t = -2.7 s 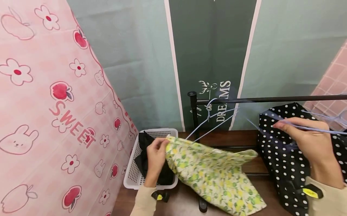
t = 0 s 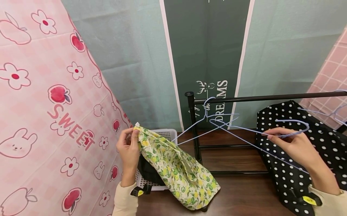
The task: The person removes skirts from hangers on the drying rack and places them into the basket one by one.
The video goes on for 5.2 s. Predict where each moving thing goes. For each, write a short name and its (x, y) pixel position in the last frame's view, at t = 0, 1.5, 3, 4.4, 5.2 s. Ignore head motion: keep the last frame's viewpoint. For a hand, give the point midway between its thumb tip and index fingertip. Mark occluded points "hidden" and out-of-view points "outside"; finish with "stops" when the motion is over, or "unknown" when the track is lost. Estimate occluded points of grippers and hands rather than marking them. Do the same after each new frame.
lemon print skirt: (176, 169) (160, 168) (149, 163) (138, 141) (135, 135)
blue wire hanger: (268, 139) (267, 141) (266, 141) (263, 140) (260, 137)
left hand: (139, 130) (120, 124) (105, 113) (90, 98) (94, 93)
right hand: (272, 136) (274, 137) (274, 137) (272, 134) (269, 129)

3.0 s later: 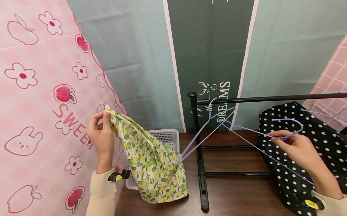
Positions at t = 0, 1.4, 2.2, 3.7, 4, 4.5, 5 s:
lemon print skirt: (152, 162) (141, 141) (138, 134) (152, 147) (155, 150) (159, 151) (161, 152)
blue wire hanger: (269, 142) (266, 141) (263, 137) (260, 133) (259, 131) (260, 129) (261, 128)
left hand: (109, 112) (95, 98) (98, 93) (137, 116) (145, 122) (155, 130) (161, 136)
right hand: (277, 138) (274, 134) (271, 130) (267, 126) (267, 123) (268, 120) (271, 117)

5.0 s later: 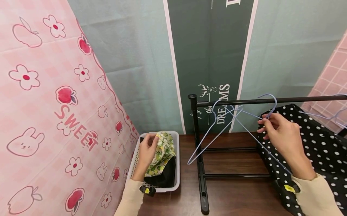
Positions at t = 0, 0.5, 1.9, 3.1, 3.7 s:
left hand: (161, 138) (166, 143) (179, 155) (195, 125) (200, 123)
right hand: (269, 119) (269, 120) (268, 123) (278, 122) (294, 121)

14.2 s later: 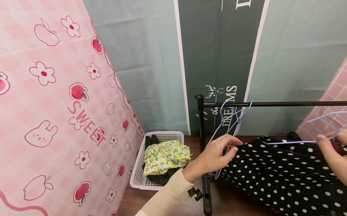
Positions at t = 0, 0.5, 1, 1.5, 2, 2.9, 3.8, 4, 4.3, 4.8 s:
black polka dot skirt: hidden (279, 176) (271, 175) (263, 174) (257, 171) (252, 171) (248, 170) stops
blue wire hanger: hidden (304, 141) (291, 138) (277, 137) (266, 134) (260, 132) (265, 132) (266, 133) (267, 133) (271, 131)
left hand: (244, 148) (245, 147) (240, 146) (232, 143) (225, 141) (216, 141) (208, 140) (208, 140) (206, 141) (203, 140)

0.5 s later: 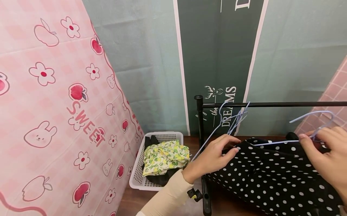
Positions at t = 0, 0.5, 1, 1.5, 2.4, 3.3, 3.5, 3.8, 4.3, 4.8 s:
black polka dot skirt: (278, 176) (270, 175) (262, 174) (256, 171) (251, 171) (248, 170) stops
blue wire hanger: (303, 141) (289, 139) (276, 137) (265, 134) (259, 133) (264, 133) (265, 133) (266, 133) (270, 131) (270, 131)
left hand: (244, 147) (239, 147) (231, 143) (224, 141) (215, 141) (208, 140) (207, 140) (205, 141) stops
right hand: (313, 137) (296, 137) (282, 137) (269, 134) (264, 134) (267, 133) (268, 133) (270, 133) (274, 132) (275, 131)

